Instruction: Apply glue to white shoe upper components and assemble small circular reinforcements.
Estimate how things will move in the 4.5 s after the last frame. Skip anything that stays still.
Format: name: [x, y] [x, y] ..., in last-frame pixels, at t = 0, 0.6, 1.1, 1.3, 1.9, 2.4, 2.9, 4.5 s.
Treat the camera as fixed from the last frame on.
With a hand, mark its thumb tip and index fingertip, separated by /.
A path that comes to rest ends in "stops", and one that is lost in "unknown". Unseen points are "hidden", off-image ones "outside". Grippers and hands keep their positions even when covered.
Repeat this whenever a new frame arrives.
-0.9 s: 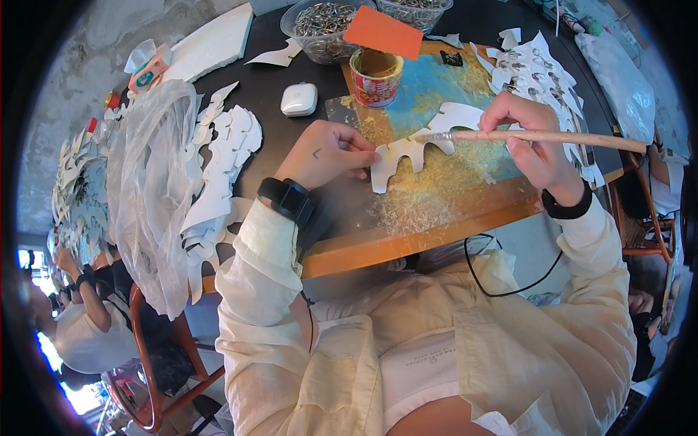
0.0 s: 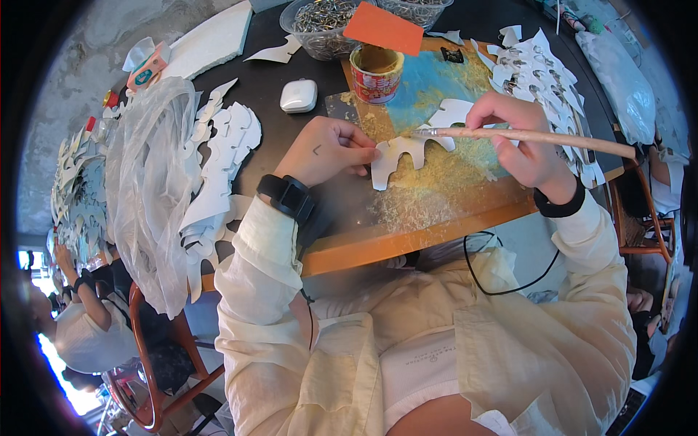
long wooden glue brush: [520, 135] [526, 125] [525, 121] [523, 134] [535, 126] [472, 11] [479, 16] [529, 223]
white scalloped shoe upper piece: [423, 137] [423, 135] [424, 136] [425, 137] [424, 132] [426, 135] [429, 123] [442, 163]
right hand: [495, 137]/[487, 129] [504, 130]/[496, 127] [509, 125]/[497, 121] [504, 136]/[492, 128] [535, 131]/[520, 110] [430, 21]/[433, 35] [446, 19]/[439, 26] [547, 249]/[526, 219]

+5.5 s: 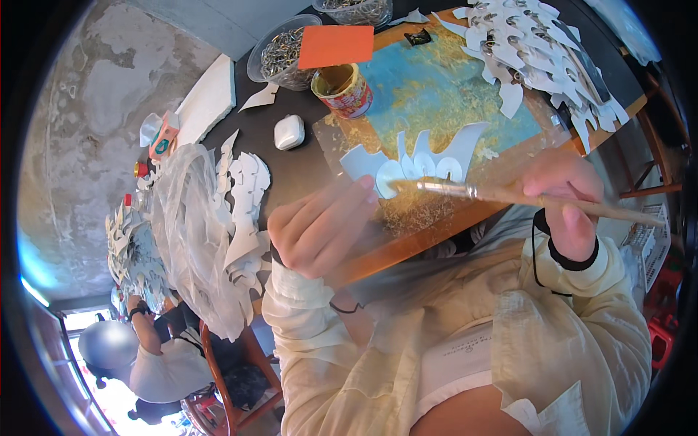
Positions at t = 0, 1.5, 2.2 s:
long wooden glue brush: [529, 198] [544, 108] [379, 10]
left hand: [355, 199]/[364, 193] [342, 179]/[347, 171] [355, 178]/[355, 168]
right hand: [572, 218]/[525, 196] [601, 91]/[548, 87] [343, 32]/[360, 45]

